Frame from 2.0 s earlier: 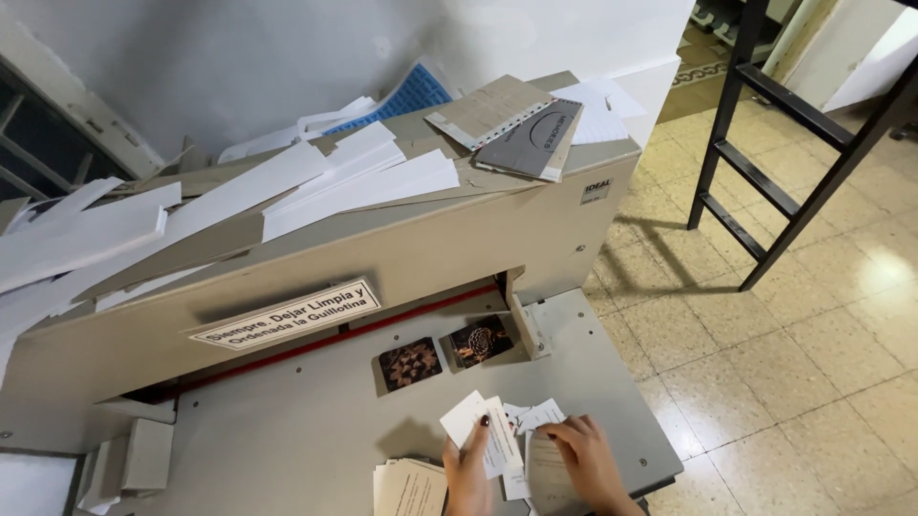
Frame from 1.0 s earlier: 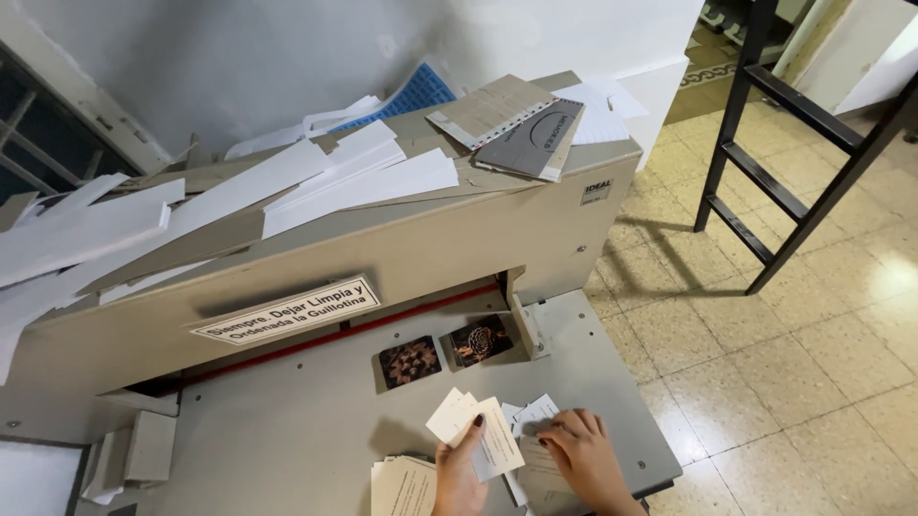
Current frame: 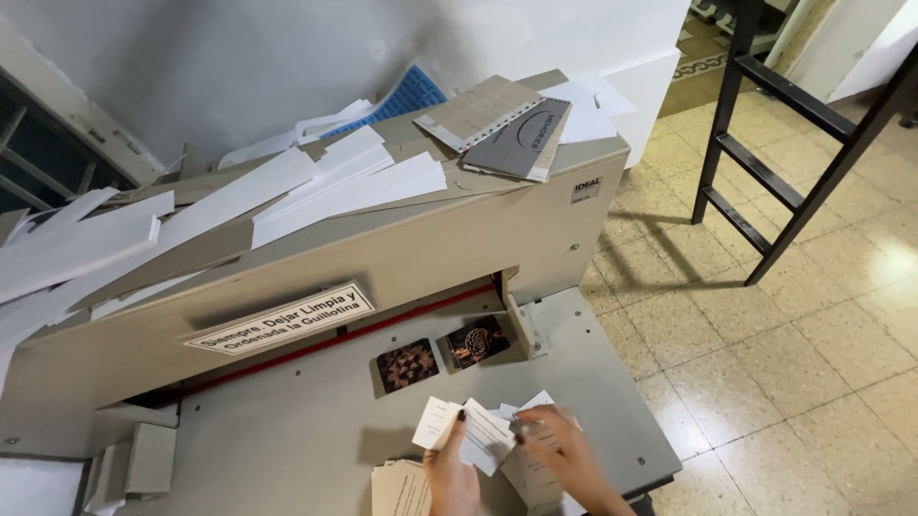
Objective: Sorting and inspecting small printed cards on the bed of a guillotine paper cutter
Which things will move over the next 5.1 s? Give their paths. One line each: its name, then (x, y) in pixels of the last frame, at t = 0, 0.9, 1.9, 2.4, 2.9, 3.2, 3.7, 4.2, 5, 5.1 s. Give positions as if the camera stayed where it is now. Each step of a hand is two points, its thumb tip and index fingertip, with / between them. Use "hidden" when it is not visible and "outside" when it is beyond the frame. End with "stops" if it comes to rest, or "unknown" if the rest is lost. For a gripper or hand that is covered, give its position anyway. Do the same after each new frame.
pile of white printed cards: (535, 462) (535, 462) (535, 462) (546, 438) (545, 445) (539, 450) (541, 458) (530, 472) (514, 482) (513, 478)
small bunch of white printed cards: (465, 433) (464, 435) (590, 409) hidden hidden hidden hidden hidden hidden hidden
left hand: (462, 419)/(456, 412) (446, 424)/(446, 412) (553, 486)/(517, 419) (534, 498)/(510, 426) (545, 507)/(511, 424) (540, 507)/(501, 417) (527, 502)/(515, 424) (516, 499)/(507, 454) outside/(500, 467) (514, 510)/(502, 468)
right hand: (523, 434)/(516, 421) (556, 438)/(545, 429) (614, 415)/(606, 399) (587, 442)/(569, 421) (565, 415)/(538, 394) (551, 413)/(519, 396) (564, 489)/(543, 419) (550, 512)/(546, 444) (547, 508)/(533, 478) (544, 506)/(549, 484)

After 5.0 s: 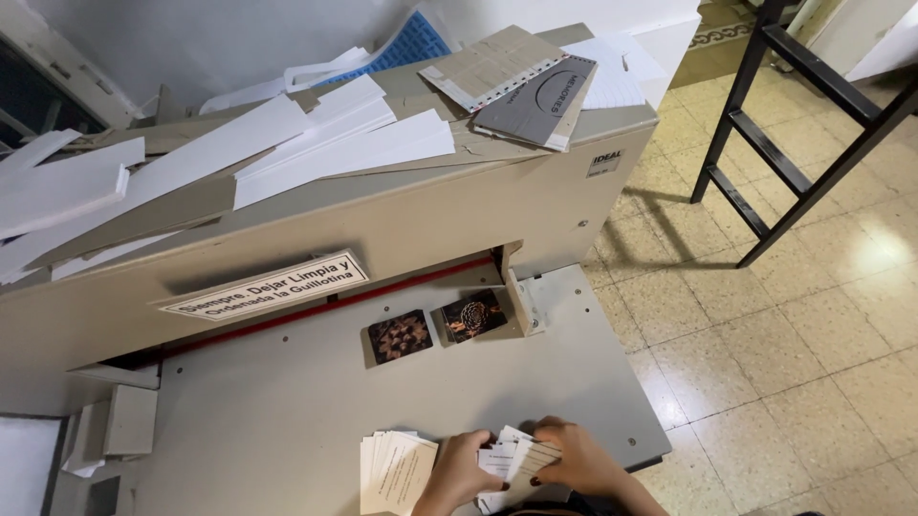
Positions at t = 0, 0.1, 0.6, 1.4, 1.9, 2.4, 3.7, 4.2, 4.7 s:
pile of white printed cards: (515, 464) (514, 459) (543, 399) (523, 409) (520, 412) (523, 425) (529, 432) (522, 434) (527, 418)
left hand: (505, 487)/(492, 438) (504, 481)/(494, 439) (488, 479)/(472, 417) (490, 467)/(503, 448) (526, 458)/(534, 452) (505, 435)/(528, 407) (520, 441)/(519, 402) (536, 443)/(467, 405) (524, 436)/(499, 394)
right hand: (538, 481)/(526, 451) (535, 479)/(541, 458) (561, 412)/(572, 408) (555, 425)/(547, 409) (561, 428)/(536, 404) (552, 427)/(530, 420) (541, 416)/(525, 406) (531, 434)/(536, 386) (537, 425)/(532, 383)

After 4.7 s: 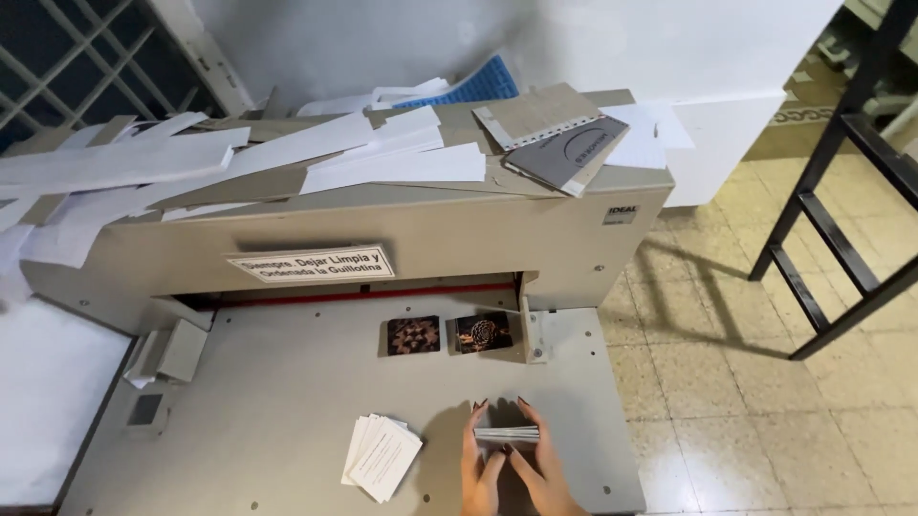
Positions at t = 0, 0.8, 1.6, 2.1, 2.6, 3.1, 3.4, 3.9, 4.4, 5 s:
pile of white printed cards: (506, 434) (507, 422) (495, 413) stops
stack of white printed cards: (382, 456) (388, 445) (422, 437) (441, 450) (435, 435) (445, 433) (444, 432) (467, 434) (442, 434) (463, 442)
left hand: (499, 451)/(486, 406) (403, 466)/(360, 438) (411, 471)/(420, 417) (430, 447)/(444, 427) (428, 432)/(429, 423) (445, 418)/(458, 406) (435, 428)/(445, 404) (464, 430)/(467, 412) (428, 431)/(440, 403) (463, 436)/(469, 416)
right hand: (511, 441)/(518, 403) (518, 414)/(537, 387) (447, 418)/(452, 393) (515, 426)/(519, 414) (535, 427)/(562, 401) (533, 404)/(534, 404) (519, 446)/(518, 487) (513, 419)/(510, 417) (513, 437)/(506, 471) (497, 433)/(501, 417)

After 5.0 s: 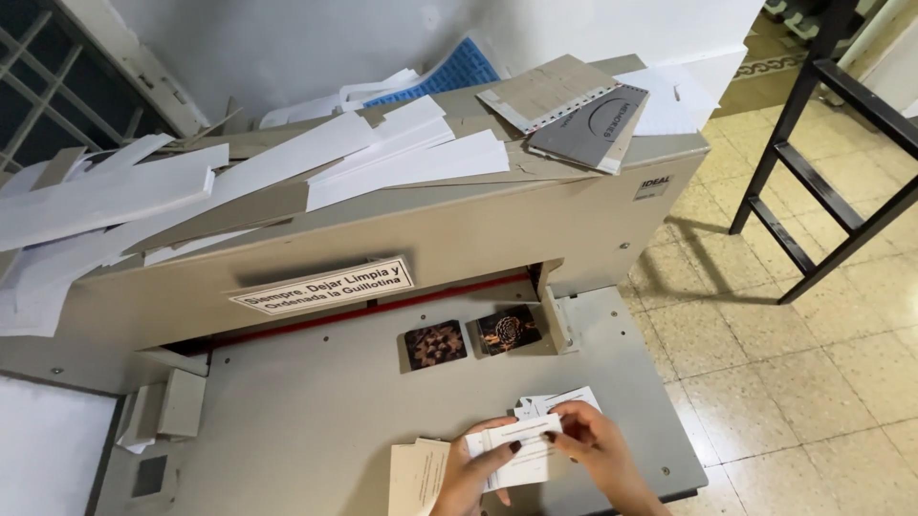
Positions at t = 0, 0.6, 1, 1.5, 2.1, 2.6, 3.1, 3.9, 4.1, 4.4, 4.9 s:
stack of white printed cards: (514, 451) (513, 445) (506, 443) (501, 440) (501, 441) (522, 453) (508, 450) (499, 456) (502, 453) (498, 445) (490, 453)
left hand: (517, 447)/(517, 423) (496, 446)/(496, 420) (491, 442)/(494, 420) (487, 437)/(489, 413) (488, 439)/(489, 415) (514, 450)/(515, 429) (502, 444)/(504, 423) (504, 450)/(505, 427) (503, 445)/(500, 423) (477, 446)/(477, 424) (473, 447)/(476, 427)
right hand: (548, 436)/(549, 418) (615, 403)/(614, 396) (576, 415)/(572, 398) (596, 436)/(590, 435) (556, 464)/(551, 483) (575, 433)/(580, 429) (599, 433)/(593, 408) (594, 434)/(604, 441) (598, 440)/(606, 430) (591, 456)/(589, 445) (567, 468)/(553, 488)

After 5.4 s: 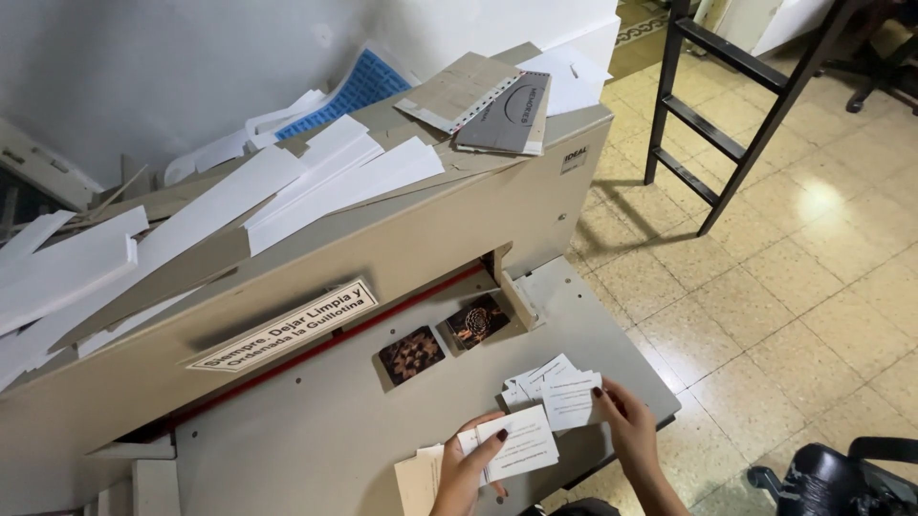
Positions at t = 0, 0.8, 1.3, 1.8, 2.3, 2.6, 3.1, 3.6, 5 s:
pile of white printed cards: (545, 390) (545, 390) (545, 390) (559, 403) (539, 402) (565, 388) stops
stack of white printed cards: (509, 444) (502, 450) (504, 455) (503, 459) (500, 465) (515, 453) (535, 444) (528, 443) (539, 446)
left hand: (502, 432)/(503, 414) (489, 439)/(494, 420) (493, 446)/(494, 424) (493, 452)/(493, 429) (490, 456)/(490, 435) (506, 448)/(501, 427) (519, 435)/(515, 412) (519, 452)/(516, 433) (536, 439)/(531, 418)
right hand: (599, 391)/(594, 377) (577, 414)/(564, 427) (588, 433)/(616, 403) (599, 435)/(571, 388) (563, 415)/(524, 376) (552, 419)/(525, 395) (569, 418)/(558, 406) (573, 390)/(573, 391) (582, 398)/(577, 395)

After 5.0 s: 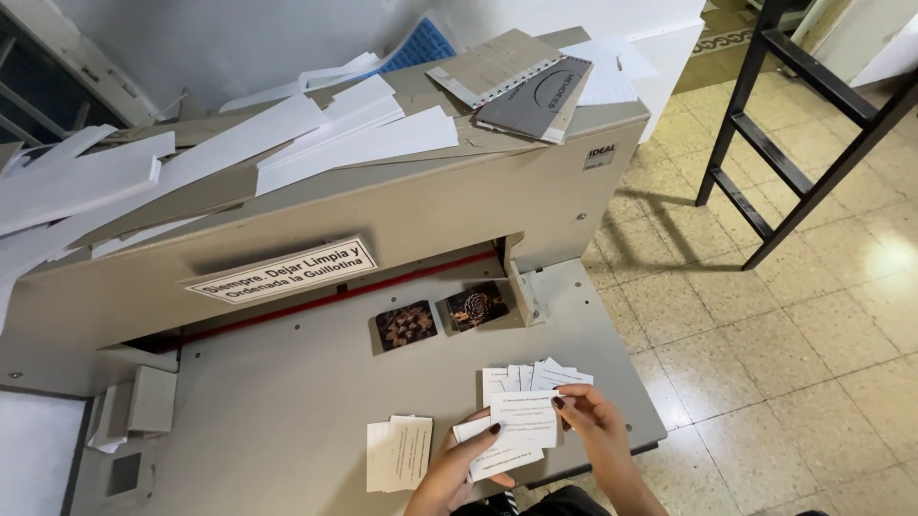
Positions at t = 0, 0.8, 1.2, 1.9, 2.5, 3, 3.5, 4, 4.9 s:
stack of white printed cards: (505, 436) (500, 422) (502, 424) (502, 419) (482, 419) (480, 419) (508, 436) (476, 421) (462, 401)
left hand: (501, 428)/(504, 408) (494, 416)/(497, 391) (498, 419)/(501, 393) (492, 414)/(494, 390) (469, 419)/(467, 392) (475, 409)/(473, 381) (509, 435)/(515, 420) (457, 406)/(481, 396) (471, 393)/(473, 392)
right hand: (560, 401)/(556, 396) (552, 400)/(561, 397) (561, 404)/(561, 391) (555, 411)/(555, 413) (574, 384)/(578, 370) (555, 388)/(557, 363) (518, 400)/(504, 400) (569, 382)/(559, 362) (559, 416)/(566, 428)

